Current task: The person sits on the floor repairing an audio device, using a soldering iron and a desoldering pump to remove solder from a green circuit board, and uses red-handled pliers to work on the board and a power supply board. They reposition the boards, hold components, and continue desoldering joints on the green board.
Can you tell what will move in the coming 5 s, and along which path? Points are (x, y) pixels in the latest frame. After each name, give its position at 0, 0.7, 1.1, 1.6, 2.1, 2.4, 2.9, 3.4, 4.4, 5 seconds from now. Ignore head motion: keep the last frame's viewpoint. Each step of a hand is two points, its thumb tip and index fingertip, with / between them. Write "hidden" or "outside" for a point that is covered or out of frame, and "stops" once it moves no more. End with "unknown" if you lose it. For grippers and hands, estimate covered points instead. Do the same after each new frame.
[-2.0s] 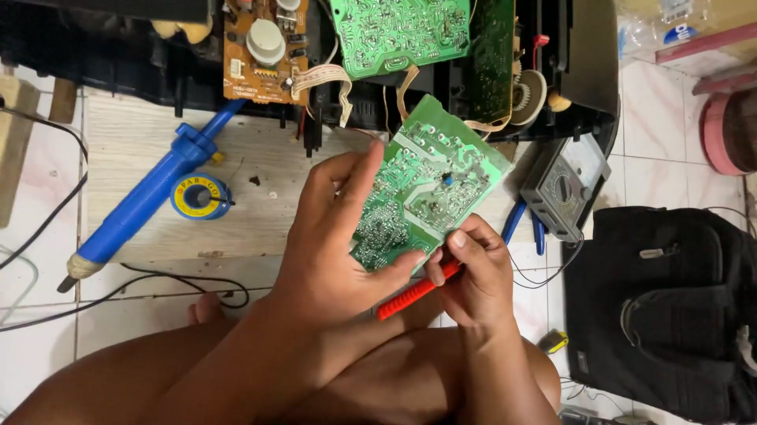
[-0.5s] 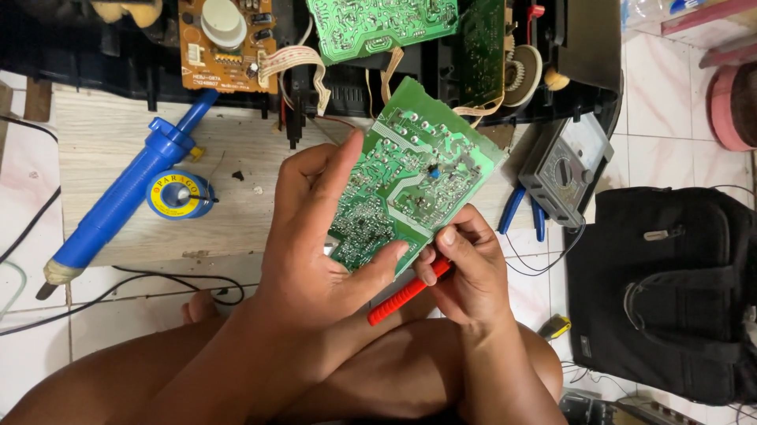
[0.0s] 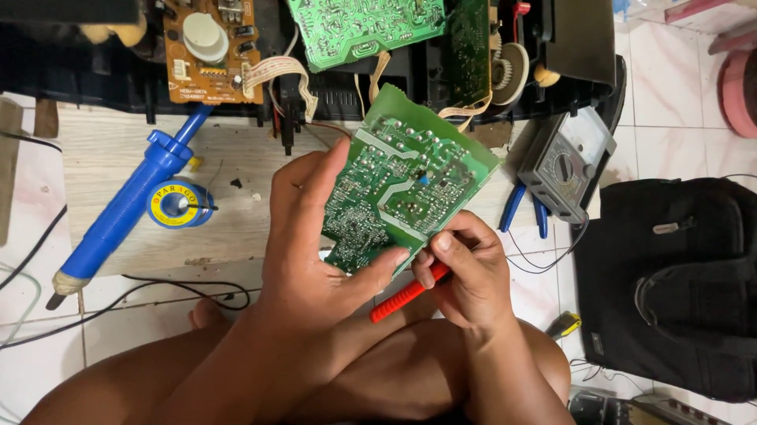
brown and green power supply circuit board: (405, 183) (391, 190) (374, 201) (342, 209) (350, 198) (355, 201) (351, 209) stops
red utility knife: (413, 290) (410, 286) (427, 284) (453, 281) (464, 270) (454, 264) (424, 268) (408, 263) (412, 303) (399, 252)
left hand: (399, 251)/(344, 150) (405, 251)/(332, 148) (400, 261)/(325, 156) (377, 277)/(302, 135) (379, 265)/(307, 134) (377, 263)/(307, 135) (385, 258)/(331, 154) (387, 259)/(332, 146) (386, 249)/(332, 147) (389, 253)/(334, 144)
right hand: (442, 240)/(437, 228) (425, 255)/(425, 245) (412, 268)/(411, 253) (401, 285)/(423, 243) (487, 282)/(517, 265) (460, 277)/(480, 261) (404, 276)/(415, 256) (399, 269)/(404, 248) (406, 259)/(402, 246) (399, 263)/(403, 255)

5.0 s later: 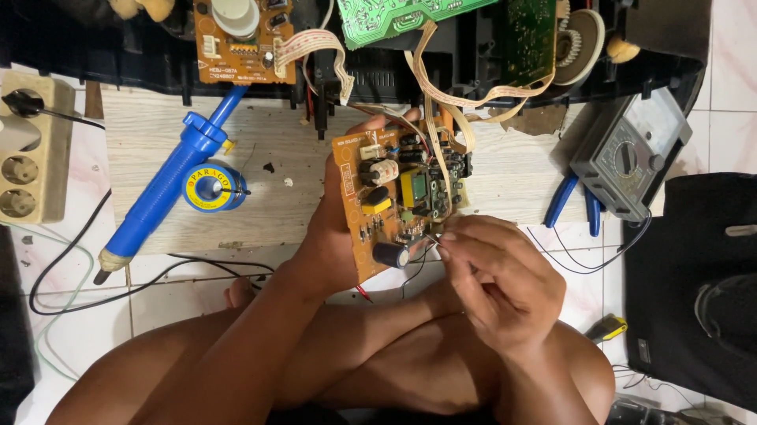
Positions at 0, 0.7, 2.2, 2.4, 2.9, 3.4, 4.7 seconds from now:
brown and green power supply circuit board: (396, 192) (395, 196) (399, 214) (391, 229) (404, 220) (403, 210) (363, 201)
red utility knife: (442, 242) hidden (495, 289) (481, 276) (499, 241) (481, 246) hidden
left hand: (431, 242)/(380, 126) (421, 226)/(375, 124) (307, 175)/(341, 177) (328, 187)/(393, 198) (334, 212)/(439, 180) (335, 185)/(426, 177) (227, 181)/(354, 159)
right hand: (442, 253)/(447, 245) (429, 259)/(433, 245) (501, 212)/(490, 188) (484, 205)/(478, 199) (527, 224)/(534, 189) (482, 256)/(493, 250) (431, 217)/(428, 191)

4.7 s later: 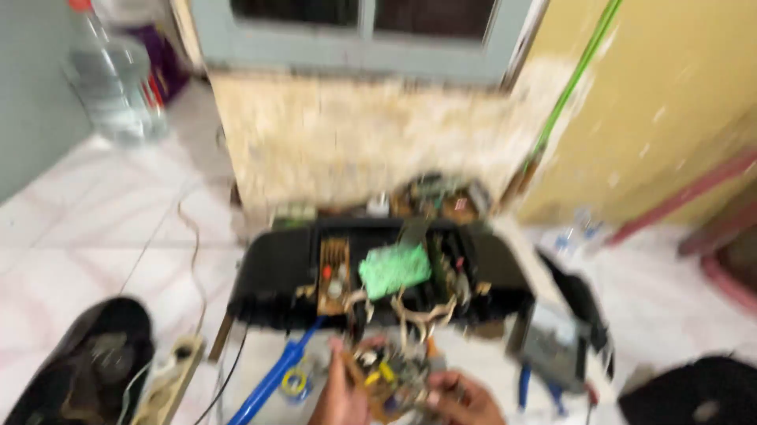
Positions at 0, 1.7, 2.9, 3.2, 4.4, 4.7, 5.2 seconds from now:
brown and green power supply circuit board: (390, 375) (371, 336) (383, 303) (385, 309) (392, 316) stops
red utility knife: hidden outside (521, 353) (482, 359) (443, 365) stops
left hand: (334, 348)/(384, 340) (383, 373)/(375, 332) (375, 339)/(383, 296) (372, 341)/(385, 313) (382, 356)/(393, 310) stops
right hand: (435, 398)/(432, 383) outside (475, 330)/(470, 313) (441, 346)/(451, 321) (410, 373)/(418, 343) (409, 373)/(415, 345) (407, 376)/(411, 351)

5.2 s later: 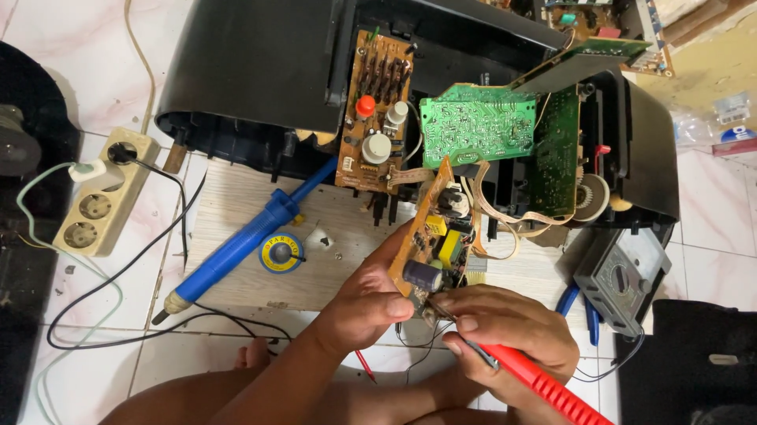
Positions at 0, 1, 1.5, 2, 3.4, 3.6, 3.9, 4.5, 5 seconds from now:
red utility knife: (520, 368) (521, 371) (527, 372) (521, 372) (510, 376) (511, 378) (509, 377) stops
right hand: (441, 351)/(466, 326) (439, 349)/(455, 330) (444, 343)/(468, 323) (438, 345)/(461, 328) (435, 343)/(456, 333) stops

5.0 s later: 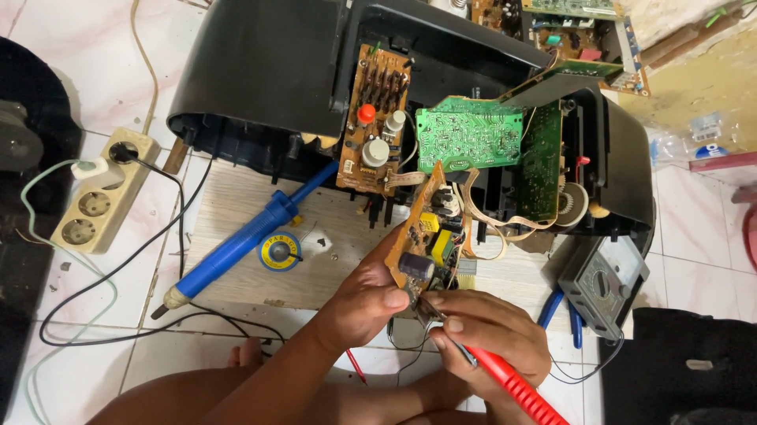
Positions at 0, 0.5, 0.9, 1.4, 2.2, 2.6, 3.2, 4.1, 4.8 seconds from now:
red utility knife: (497, 367) (494, 366) (493, 368) (487, 373) (494, 364) (496, 365) (536, 383) (492, 365) (500, 366)
left hand: (402, 300)/(437, 217) (405, 303)/(438, 212) (402, 303)/(438, 214) (404, 300)/(431, 218) (392, 291)/(426, 236) (392, 297)/(426, 217) (424, 299)/(426, 219) stops
right hand: (423, 341)/(448, 328) (423, 340)/(449, 327) (423, 342)/(447, 328) (426, 338)/(447, 329) (429, 333)/(463, 320) (435, 339)/(467, 320) (500, 303)/(511, 312) (448, 312)/(450, 285) (458, 315)/(453, 294)

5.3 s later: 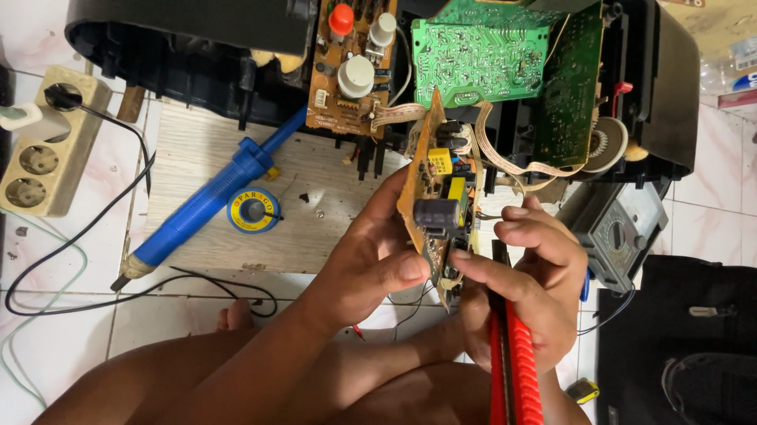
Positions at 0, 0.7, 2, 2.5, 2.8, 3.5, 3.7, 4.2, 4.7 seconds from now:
red utility knife: (511, 342) (559, 345) (502, 348) (506, 347) (511, 350) stops
left hand: (424, 274)/(437, 172) (410, 273)/(428, 167) (411, 268)/(431, 155) (410, 269)/(430, 152) (411, 270)/(433, 161) (412, 273)/(432, 153) (410, 269)/(435, 162) (414, 273)/(437, 151) (412, 270)/(434, 157)
right hand: (459, 279)/(460, 265) (480, 295)/(517, 281) (428, 313)/(469, 299) (428, 311)/(472, 301) (431, 311)/(475, 299) (430, 310)/(475, 299) (432, 309)/(476, 298) (438, 309)/(483, 300) (428, 307)/(474, 297)

